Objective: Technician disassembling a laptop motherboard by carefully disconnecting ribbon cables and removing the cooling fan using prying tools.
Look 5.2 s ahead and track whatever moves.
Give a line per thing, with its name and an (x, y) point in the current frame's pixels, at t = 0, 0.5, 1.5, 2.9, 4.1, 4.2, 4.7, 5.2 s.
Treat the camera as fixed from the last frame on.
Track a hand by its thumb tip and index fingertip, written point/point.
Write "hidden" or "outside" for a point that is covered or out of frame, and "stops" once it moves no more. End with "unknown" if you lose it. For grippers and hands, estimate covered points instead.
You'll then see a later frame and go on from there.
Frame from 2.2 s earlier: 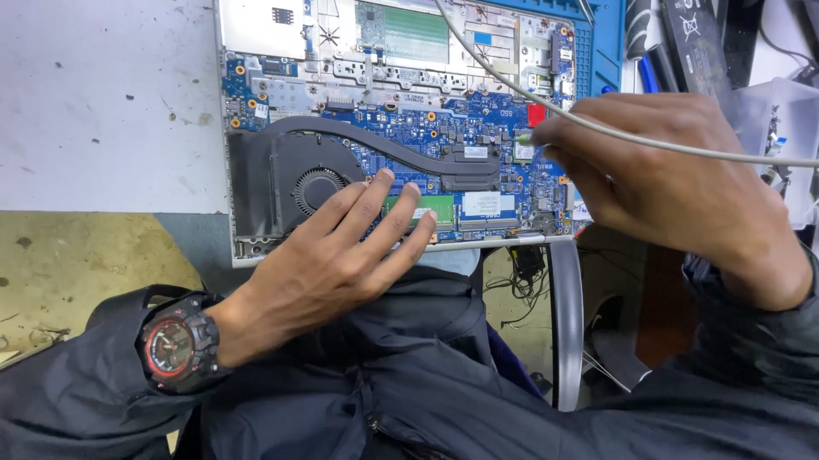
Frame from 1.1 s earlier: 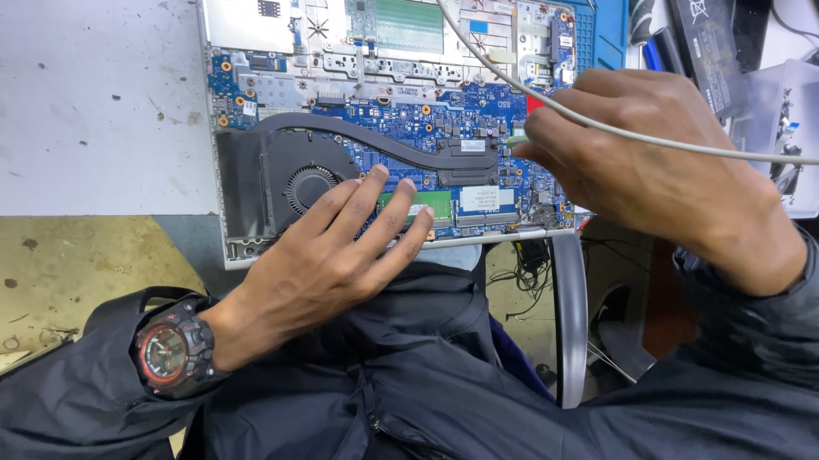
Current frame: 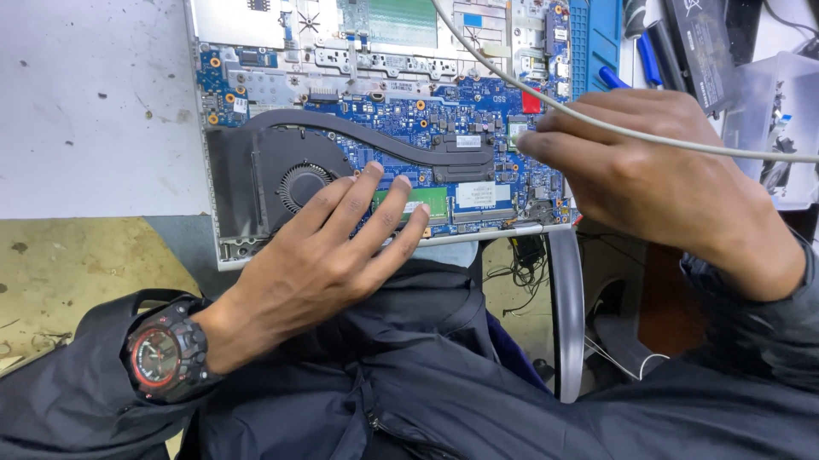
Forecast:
green-handled precision screwdriver: (518, 143) (510, 179) hidden (516, 179) (480, 132) (485, 127) hidden hidden
right hand: (549, 136)/(529, 142) (536, 187)/(525, 180) (553, 178)/(504, 160) (514, 184)/(574, 198) (465, 148)/(493, 111) (459, 139)/(558, 138) (503, 120)/(470, 162) (508, 144)/(479, 163)

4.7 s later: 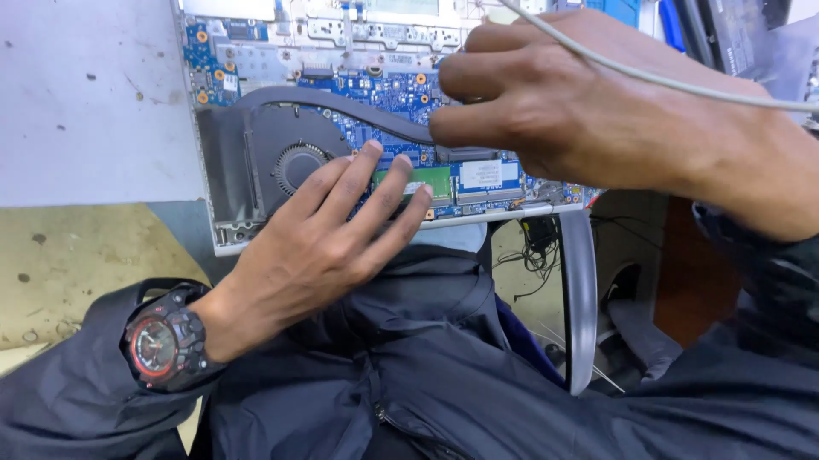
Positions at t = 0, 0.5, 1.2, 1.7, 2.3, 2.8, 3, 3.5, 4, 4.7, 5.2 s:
green-handled precision screwdriver: hidden hidden hidden (468, 120) (408, 114) (344, 108) (351, 108) (358, 103) (339, 119) (416, 196) (492, 239)
left hand: (396, 213)/(425, 188) (393, 218)/(426, 192) (396, 242)/(347, 110) (379, 224)/(326, 93) (290, 152)/(330, 102) (307, 141)/(328, 101) (304, 140)/(328, 100) (293, 131)/(292, 74) (356, 225)/(309, 80) (352, 225)/(329, 124) (287, 108)/(309, 138)
right hand: (505, 93)/(470, 138) (512, 120)/(480, 140) (476, 128)/(450, 102) (488, 128)/(481, 108) (366, 124)/(348, 106) (341, 138)/(341, 79) (365, 132)/(438, 121) (348, 131)/(429, 91) (391, 109)/(374, 121) (439, 216)/(430, 202) (504, 259)/(500, 245)

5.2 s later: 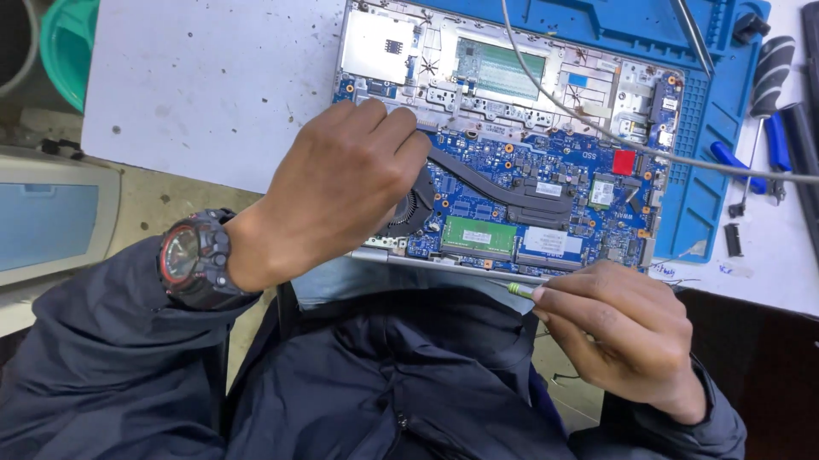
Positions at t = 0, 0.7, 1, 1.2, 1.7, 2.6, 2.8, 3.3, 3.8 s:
green-handled precision screwdriver: (527, 293) (525, 307) (526, 307) (526, 301) (525, 290) (500, 256) stops
left hand: (382, 144)/(392, 170) (409, 148)/(414, 174) (407, 143)/(413, 164) (406, 144)/(417, 167) (415, 219)/(423, 224) (408, 249)/(430, 218) (413, 255)/(431, 219) stops
right hand: (534, 314)/(534, 300) (531, 325)/(528, 313) (529, 321)/(528, 312) (532, 319)/(530, 306) (518, 300)/(526, 286) (483, 258)/(481, 243) stops

